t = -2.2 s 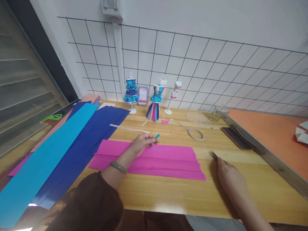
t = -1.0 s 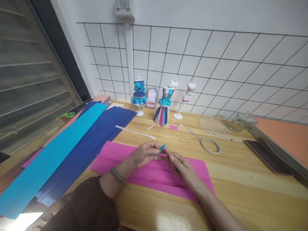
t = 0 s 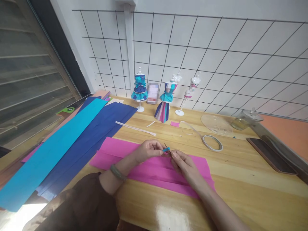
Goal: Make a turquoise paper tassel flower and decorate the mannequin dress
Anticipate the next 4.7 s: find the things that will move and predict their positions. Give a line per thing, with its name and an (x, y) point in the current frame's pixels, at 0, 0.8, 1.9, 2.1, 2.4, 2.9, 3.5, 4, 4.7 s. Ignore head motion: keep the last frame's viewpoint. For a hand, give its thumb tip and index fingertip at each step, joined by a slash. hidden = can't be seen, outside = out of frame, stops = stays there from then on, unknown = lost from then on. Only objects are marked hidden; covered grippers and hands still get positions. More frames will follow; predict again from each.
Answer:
black and yellow thread snips: (170, 153) (170, 153) (183, 156) (186, 155) (185, 157) (181, 158) (173, 155) stops
small folded turquoise paper piece: (165, 150) (166, 151) (168, 153) (170, 150) (169, 151) (166, 150) (164, 155) (166, 158) (165, 157)
left hand: (165, 153)/(164, 153) (166, 153)/(163, 153) (167, 156)/(167, 152) (169, 157)/(168, 150) (169, 155)/(168, 153) (167, 151)/(167, 151) (166, 157)/(165, 156) (167, 160)/(168, 160) (165, 159)/(167, 160)
right hand: (172, 152)/(175, 164) (173, 152)/(176, 164) (173, 156)/(172, 157) (173, 153)/(173, 154) (171, 155)/(171, 154) (169, 156)/(168, 153) (173, 158)/(172, 161) stops

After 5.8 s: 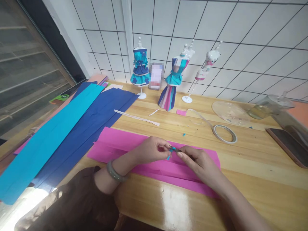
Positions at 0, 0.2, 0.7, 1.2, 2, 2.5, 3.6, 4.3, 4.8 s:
black and yellow thread snips: (179, 151) (179, 151) (204, 138) (183, 151) (186, 147) (192, 143) (192, 148) (189, 151) (188, 151)
small folded turquoise paper piece: (171, 153) (171, 153) (170, 151) (174, 150) (176, 149) (178, 148) (175, 147) stops
left hand: (171, 155)/(173, 156) (171, 156)/(173, 157) (171, 153)/(175, 142) (172, 155)/(174, 126) (172, 154)/(177, 132) (175, 155)/(177, 142) (176, 150)/(172, 149) (175, 150)/(175, 148) (172, 149)/(175, 147)
right hand: (179, 154)/(178, 160) (180, 155)/(179, 163) (197, 138)/(200, 136) (174, 155)/(172, 151) (177, 152)/(176, 150) (178, 147)/(182, 150) (178, 152)/(176, 153) (183, 153)/(177, 151) (181, 154)/(176, 150)

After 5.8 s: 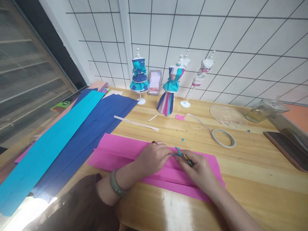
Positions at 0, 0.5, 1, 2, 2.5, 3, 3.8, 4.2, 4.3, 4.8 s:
black and yellow thread snips: (186, 158) (195, 138) (202, 144) stops
small folded turquoise paper piece: (175, 155) (159, 133) (149, 124) (164, 141) (168, 143) hidden hidden hidden hidden (168, 140)
small pink paper square: (180, 117) (180, 117) (176, 117) (173, 147) (169, 150) (173, 149) (173, 148) (170, 145) (171, 146) (179, 143)
left hand: (171, 155)/(174, 156) (159, 135)/(159, 137) (151, 127)/(151, 129) (167, 145)/(171, 146) (169, 148)/(171, 150) (169, 144)/(170, 153) (171, 150)/(169, 156) (169, 147)/(169, 152) (170, 148)/(171, 152) (168, 147)/(170, 142)
right hand: (179, 159)/(174, 155) (197, 142)/(197, 139) (183, 122)/(182, 124) (180, 149)/(180, 154) (174, 153)/(172, 154) (173, 153)/(173, 156) (175, 152)/(175, 153) (172, 153)/(173, 151) (172, 153)/(173, 154) (179, 148)/(179, 152)

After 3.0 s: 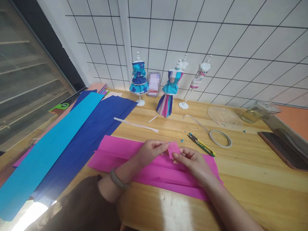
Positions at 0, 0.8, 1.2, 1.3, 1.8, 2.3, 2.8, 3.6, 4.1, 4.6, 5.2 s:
small pink paper square: (173, 150) (173, 150) (171, 146) (172, 147) (179, 144) (178, 144) (172, 151) stops
left hand: (169, 145)/(170, 154) (171, 151)/(169, 156) (169, 149)/(169, 153) (170, 149)/(171, 153) (168, 148)/(170, 144) (169, 149)/(173, 150) (170, 149)/(170, 150) (169, 148)/(169, 149) (170, 149)/(173, 149) (171, 150)/(171, 146) (170, 151)/(171, 151)
right hand: (173, 154)/(173, 157) (175, 153)/(175, 154) (172, 154)/(172, 152) (172, 154)/(173, 155) (178, 149)/(179, 153) (178, 149)/(177, 150) (172, 156)/(173, 158) (176, 154)/(175, 150) (177, 153)/(175, 149) (177, 154)/(175, 154) (175, 154)/(172, 153)

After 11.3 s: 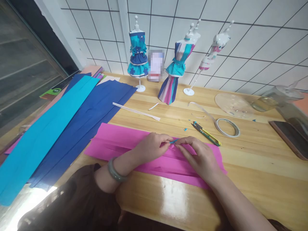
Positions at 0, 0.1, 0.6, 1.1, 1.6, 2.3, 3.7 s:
right hand: (180, 147)/(177, 145) (179, 147)/(178, 144) (179, 147)/(178, 144) (179, 146)/(178, 144) (180, 146)/(178, 137) stops

